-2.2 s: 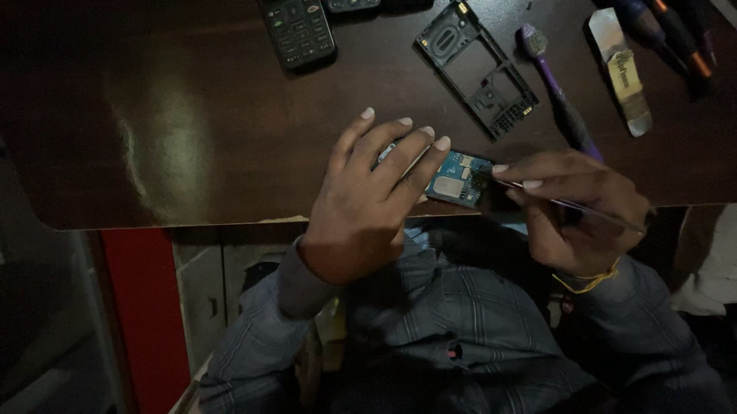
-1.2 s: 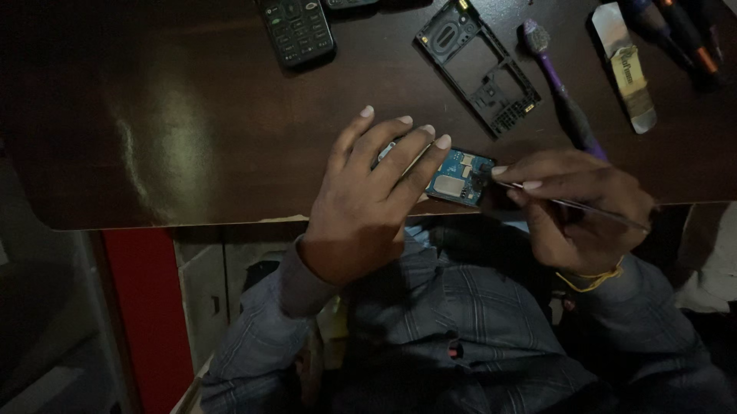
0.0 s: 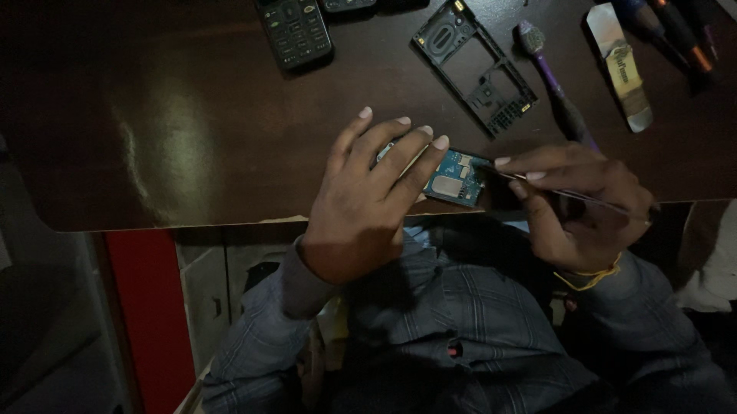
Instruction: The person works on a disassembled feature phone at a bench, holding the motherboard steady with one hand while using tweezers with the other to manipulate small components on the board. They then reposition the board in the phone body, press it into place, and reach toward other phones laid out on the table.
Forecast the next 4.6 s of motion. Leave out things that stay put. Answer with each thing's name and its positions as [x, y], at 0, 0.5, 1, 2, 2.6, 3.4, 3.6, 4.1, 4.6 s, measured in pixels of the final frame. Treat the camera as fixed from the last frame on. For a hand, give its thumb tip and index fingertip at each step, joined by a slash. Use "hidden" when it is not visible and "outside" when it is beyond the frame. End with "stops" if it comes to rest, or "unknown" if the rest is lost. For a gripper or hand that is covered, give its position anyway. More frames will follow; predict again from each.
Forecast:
long thin metal tweezers: [571, 195] [568, 197] [563, 210] [566, 211] [571, 208] [577, 206] [581, 203] [579, 219] [570, 221]
left hand: [399, 186]/[438, 144] [399, 186]/[438, 145] [407, 182]/[441, 143] [405, 188]/[442, 143] [409, 186]/[445, 141] [416, 190]/[443, 141] [408, 240]/[348, 108] outside [302, 399]/outside
right hand: [514, 180]/[537, 174] [522, 187]/[547, 176] [512, 194]/[529, 186] [517, 201]/[539, 181] [516, 196]/[540, 186] [527, 197]/[547, 185] [532, 193]/[555, 182] [524, 206]/[550, 197] [521, 211]/[543, 202]

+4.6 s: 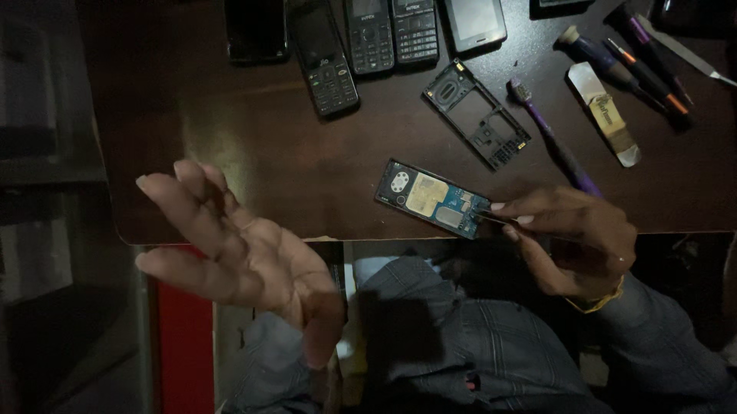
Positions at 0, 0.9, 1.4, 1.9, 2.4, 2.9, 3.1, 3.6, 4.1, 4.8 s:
long thin metal tweezers: [553, 233] [543, 242] [546, 244] [548, 243] [537, 243] [535, 238] [538, 232] stops
left hand: [319, 336]/[135, 261] [62, 292]/[201, 299] [306, 234]/[171, 172] [430, 234]/[433, 177] [429, 224]/[435, 177] stops
right hand: [512, 226]/[528, 217] [503, 237]/[518, 226] [506, 235]/[521, 224] [502, 234]/[512, 224] [498, 235]/[504, 219] [500, 236]/[511, 215] [503, 231]/[511, 211] [506, 225]/[519, 210] [504, 224]/[516, 206] [498, 224]/[511, 210]

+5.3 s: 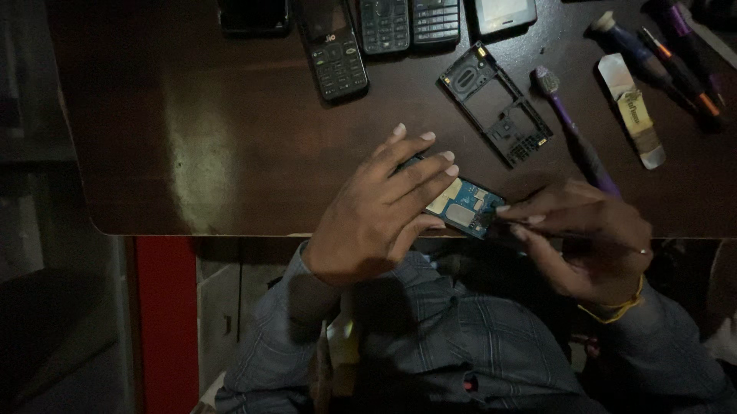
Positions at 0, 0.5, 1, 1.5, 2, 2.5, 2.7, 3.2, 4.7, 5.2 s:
right hand: [520, 230]/[538, 217] [522, 222]/[543, 210] [527, 224]/[544, 208] [527, 218]/[547, 206] [529, 223]/[550, 210] [532, 220]/[551, 205] [533, 225]/[552, 213] [528, 224]/[548, 211] [528, 226]/[544, 218] [526, 225]/[544, 219]

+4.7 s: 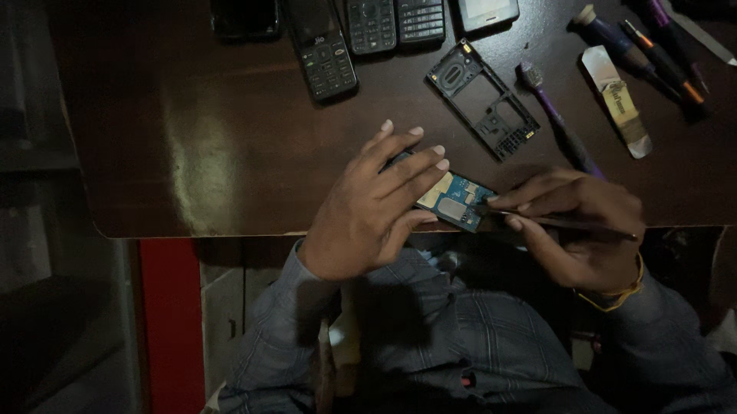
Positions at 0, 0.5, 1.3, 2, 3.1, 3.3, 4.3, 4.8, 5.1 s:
opened feature phone with blue circuit board: [442, 193] [443, 191] [443, 191] [436, 205] [425, 216] [419, 219] [374, 197] [405, 209] [420, 226]
long thin metal tweezers: [557, 222] [558, 222] [562, 216] [587, 217] [628, 217] stops
left hand: [436, 218]/[446, 169] [435, 216]/[446, 165] [435, 217]/[445, 167] [423, 228]/[425, 164] [422, 237]/[424, 191] [410, 229]/[411, 209] [354, 222]/[352, 206] [395, 245]/[398, 229] [398, 253]/[401, 231]
right hand: [515, 215]/[530, 207] [513, 214]/[529, 207] [517, 212]/[533, 200] [540, 212]/[561, 203] [585, 199]/[611, 192] [582, 196]/[608, 193] [580, 192]/[596, 191] [580, 197]/[611, 193] [582, 198]/[615, 198]

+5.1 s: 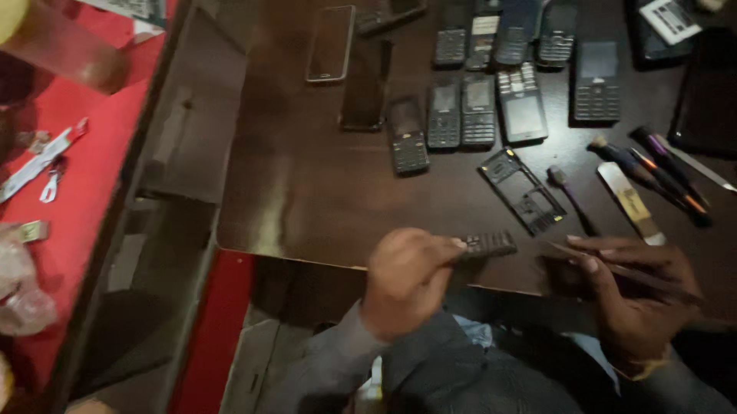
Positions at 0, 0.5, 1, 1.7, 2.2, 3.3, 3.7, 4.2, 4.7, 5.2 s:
opened feature phone with blue circuit board: [466, 247] [475, 253] [480, 250] [479, 245] stops
long thin metal tweezers: [624, 271] [622, 262] [615, 262] [604, 268] [583, 274] [574, 275] [570, 273] stops
left hand: [448, 267]/[454, 247] [469, 252]/[468, 237] [478, 242]/[487, 226] [471, 270]/[467, 220] [472, 266]/[470, 220] stops
right hand: [590, 254]/[614, 255] [593, 250]/[621, 246] [586, 249]/[613, 240] [576, 259]/[599, 245] [551, 265]/[567, 255] [542, 262]/[555, 254] [540, 257]/[551, 251] [544, 265]/[553, 255] stops

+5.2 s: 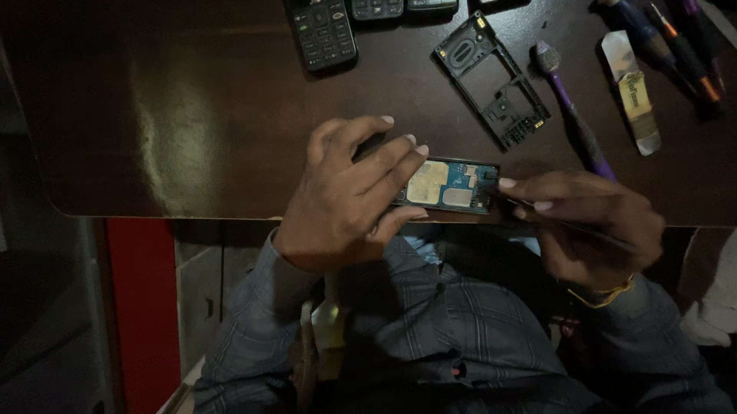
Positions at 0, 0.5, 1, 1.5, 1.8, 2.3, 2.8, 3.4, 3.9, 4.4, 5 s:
opened feature phone with blue circuit board: [438, 184] [437, 183] [438, 183] [438, 184] [438, 184] [438, 183] [438, 183] [436, 181] [429, 175] stops
long thin metal tweezers: [562, 221] [560, 220] [559, 220] [559, 220] [560, 218] [563, 214] [568, 213] [541, 216] [526, 213] [531, 217] [525, 206]
left hand: [424, 216]/[423, 155] [425, 217]/[425, 153] [424, 214]/[424, 153] [424, 212]/[423, 153] [423, 212]/[423, 152] [424, 214]/[424, 153] [426, 220]/[422, 153] [424, 214]/[417, 150] [425, 208]/[414, 145] stops
right hand: [531, 207]/[547, 197] [521, 200]/[544, 191] [522, 198]/[547, 194] [526, 203]/[546, 196] [524, 202]/[542, 190] [525, 198]/[549, 191] [531, 198]/[554, 193] [508, 209]/[524, 195] [499, 220]/[491, 193] [512, 217]/[519, 199] [505, 207]/[507, 186]

